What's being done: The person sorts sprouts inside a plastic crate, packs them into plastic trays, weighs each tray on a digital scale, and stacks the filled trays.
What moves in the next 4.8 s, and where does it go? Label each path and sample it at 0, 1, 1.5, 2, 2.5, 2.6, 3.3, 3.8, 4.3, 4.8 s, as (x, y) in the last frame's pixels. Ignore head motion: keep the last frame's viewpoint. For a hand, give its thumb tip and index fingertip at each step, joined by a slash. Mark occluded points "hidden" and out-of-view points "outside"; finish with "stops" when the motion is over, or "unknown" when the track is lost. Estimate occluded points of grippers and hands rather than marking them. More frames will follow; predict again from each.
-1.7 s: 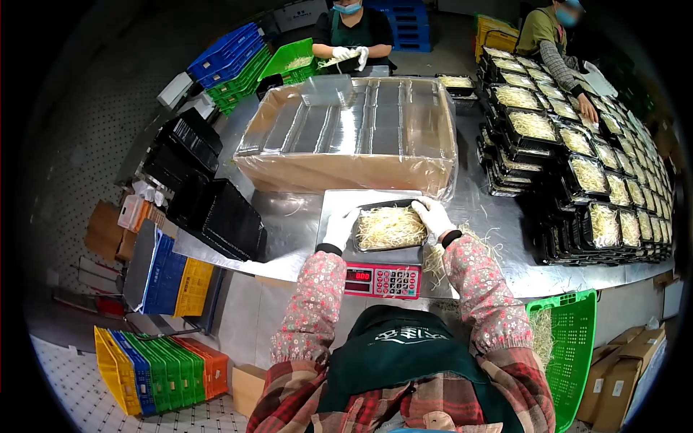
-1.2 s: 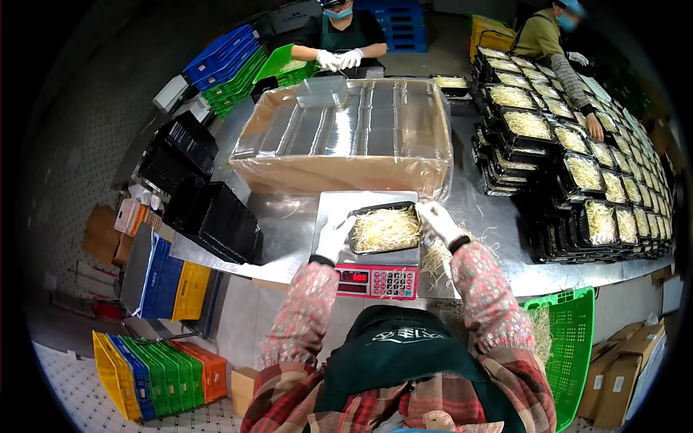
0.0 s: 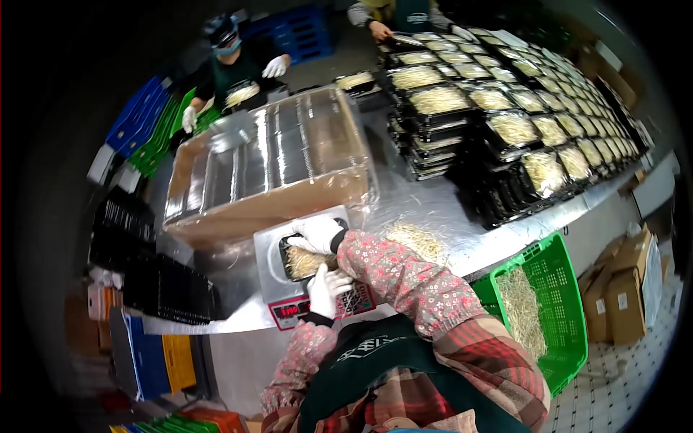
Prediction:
black tray filled with sprouts: (309, 258) (443, 193) stops
empty black plastic tray: (141, 284) (141, 284) (141, 284) (141, 284) (134, 283) (130, 280) (267, 191) (412, 232) (405, 233) (405, 233)
bunch of loose bean sprouts: (521, 312) (521, 312) (521, 312) (521, 312) (521, 312) (521, 312) (521, 312) (521, 312) (521, 312) (507, 321)
left hand: (321, 266)/(335, 268) (292, 270)/(293, 266) (239, 300)/(238, 295) (182, 292)/(153, 292) (154, 299)/(149, 302) (150, 293)/(147, 299) (272, 224)/(264, 225) (404, 257)/(409, 250) (531, 309)/(543, 294) (499, 319)/(506, 302)
right hand: (295, 241)/(300, 230) (434, 212)/(437, 208) (400, 226)/(396, 216) (382, 273)/(373, 260) (381, 265)/(380, 246) (375, 282)/(372, 261) (320, 324)/(303, 308) (432, 329)/(445, 308) (542, 342)/(556, 336) (513, 331)/(523, 325)

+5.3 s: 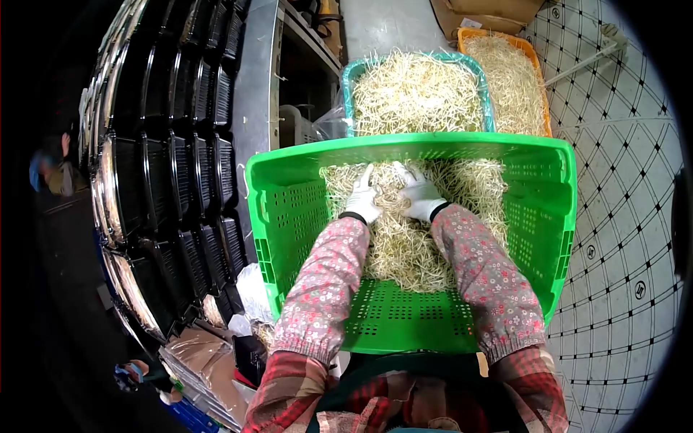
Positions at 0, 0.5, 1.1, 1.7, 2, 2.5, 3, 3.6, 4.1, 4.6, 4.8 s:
bunch of loose bean sprouts: (398, 216) (391, 219) (397, 237) (413, 248) (410, 243) (407, 260) (405, 257) (420, 245) (415, 235) (414, 229) (411, 204)
left hand: (382, 206)/(379, 188) (364, 209)/(361, 170) (377, 239)/(374, 222) (375, 278)/(384, 263) (384, 230)/(383, 196) (363, 275)/(363, 265) (382, 280)/(379, 260) (380, 243)/(377, 222) (384, 231)/(381, 212) (376, 214)/(365, 199) (398, 203)/(388, 198)
right hand: (401, 214)/(407, 207) (399, 202)/(382, 173) (394, 213)/(393, 203) (446, 268)/(436, 252) (427, 225)/(410, 199) (456, 277)/(448, 256) (432, 279)/(423, 236) (453, 233)/(456, 210) (433, 224)/(436, 202) (446, 204)/(453, 207) (403, 215)/(415, 212)

